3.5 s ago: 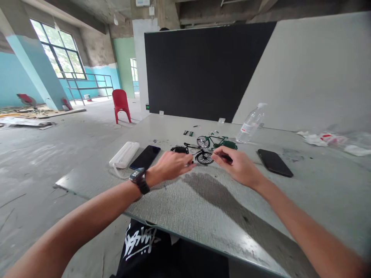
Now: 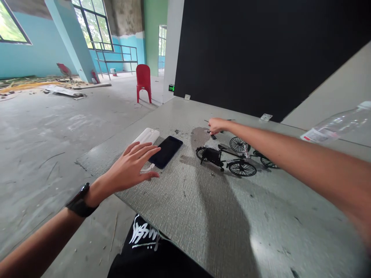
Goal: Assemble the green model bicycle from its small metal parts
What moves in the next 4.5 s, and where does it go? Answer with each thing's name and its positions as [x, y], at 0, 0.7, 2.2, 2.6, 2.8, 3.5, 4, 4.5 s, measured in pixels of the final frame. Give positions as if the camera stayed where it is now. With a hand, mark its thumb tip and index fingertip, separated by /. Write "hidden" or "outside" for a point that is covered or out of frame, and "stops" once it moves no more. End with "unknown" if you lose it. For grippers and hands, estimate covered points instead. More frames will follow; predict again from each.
left hand: [159, 173]/[162, 149] [162, 172]/[164, 158] stops

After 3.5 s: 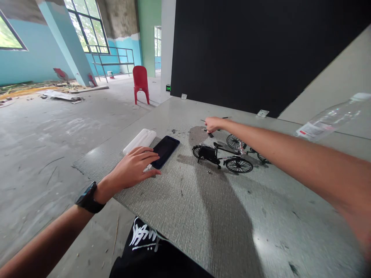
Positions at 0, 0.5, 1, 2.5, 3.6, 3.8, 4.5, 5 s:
left hand: [160, 173]/[163, 159] [161, 173]/[162, 159] [160, 173]/[162, 158] [160, 173]/[162, 158] [160, 169]/[163, 158] [154, 168]/[159, 156] [147, 176]/[154, 162] [149, 168]/[149, 152]

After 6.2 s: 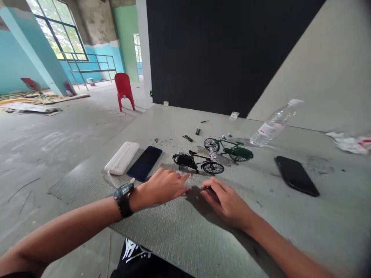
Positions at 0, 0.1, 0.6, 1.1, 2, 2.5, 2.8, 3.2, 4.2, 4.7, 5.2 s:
small black screwdriver: [210, 192] [212, 191] [216, 193] [212, 193] [209, 186] [214, 189] [232, 172] hidden hidden hidden [242, 163]
left hand: [188, 190]/[189, 176] [190, 190]/[191, 175] [185, 185]/[188, 186] [198, 184]/[199, 185] [197, 178]/[201, 178] [196, 185]/[197, 186] [198, 187]/[201, 182] [186, 168]/[184, 151] [185, 167]/[186, 154] [183, 167]/[184, 154] [182, 166]/[182, 152]
right hand: [203, 193]/[201, 192] [205, 191]/[204, 188] [210, 194]/[207, 190] [211, 194]/[204, 194] [203, 183]/[198, 181] [208, 185]/[205, 187] [220, 169]/[220, 166] [189, 153]/[187, 150] [185, 162]/[189, 151] [183, 162]/[188, 151] [228, 157]/[228, 156]

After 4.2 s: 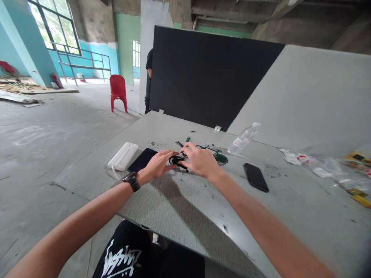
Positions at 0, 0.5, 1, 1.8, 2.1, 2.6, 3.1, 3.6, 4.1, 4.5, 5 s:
black model bicycle: [183, 161] [183, 161] [186, 162] [190, 170] [189, 169] [182, 158] [182, 155] [181, 157] [186, 162] [189, 165] [189, 168]
small black screwdriver: hidden hidden [219, 164] [209, 179] [211, 180] [219, 190] hidden hidden hidden hidden hidden
black miniature pannier bag: [177, 160] [176, 160] [176, 160] [174, 193] [174, 193] [174, 193] [174, 195] [201, 176] stops
left hand: [178, 166]/[180, 155] [176, 166]/[178, 155] [176, 166]/[176, 154] [174, 169]/[180, 168] [173, 168]/[179, 167] [174, 161]/[175, 155] [174, 160]/[172, 154] [175, 161]/[171, 155] [176, 165]/[173, 158] [178, 168]/[175, 159] [178, 171]/[178, 162]
right hand: [179, 161]/[182, 153] [178, 161]/[182, 153] [211, 159]/[210, 159] [206, 174]/[201, 173] [206, 174]/[203, 172] [202, 184]/[206, 182] [175, 201]/[172, 191] [200, 178]/[201, 172] [200, 167]/[201, 162] [202, 171]/[202, 165] [198, 171]/[199, 167]

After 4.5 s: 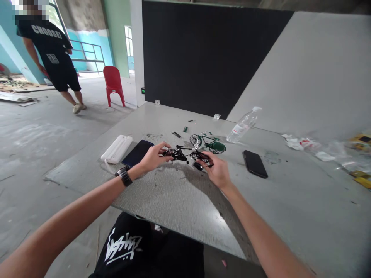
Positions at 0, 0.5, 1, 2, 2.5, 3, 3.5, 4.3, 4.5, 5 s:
right hand: [198, 160]/[199, 154] [195, 160]/[196, 156] [197, 161]/[196, 156] [199, 162]/[198, 160] [200, 164]/[198, 162] [201, 165]/[196, 164] [201, 166]/[197, 167] [202, 163]/[197, 162] stops

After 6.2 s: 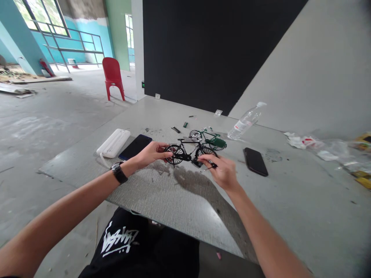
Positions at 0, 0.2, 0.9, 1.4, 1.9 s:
black model bicycle: [190, 152] [189, 152] [190, 152] [189, 151] [184, 157]
small black screwdriver: [212, 165] [212, 166] [211, 165] [212, 160] [204, 163]
right hand: [202, 160]/[198, 158] [202, 159]/[198, 157] [202, 160]/[198, 156] [200, 158]/[199, 157] [192, 160]/[192, 161]

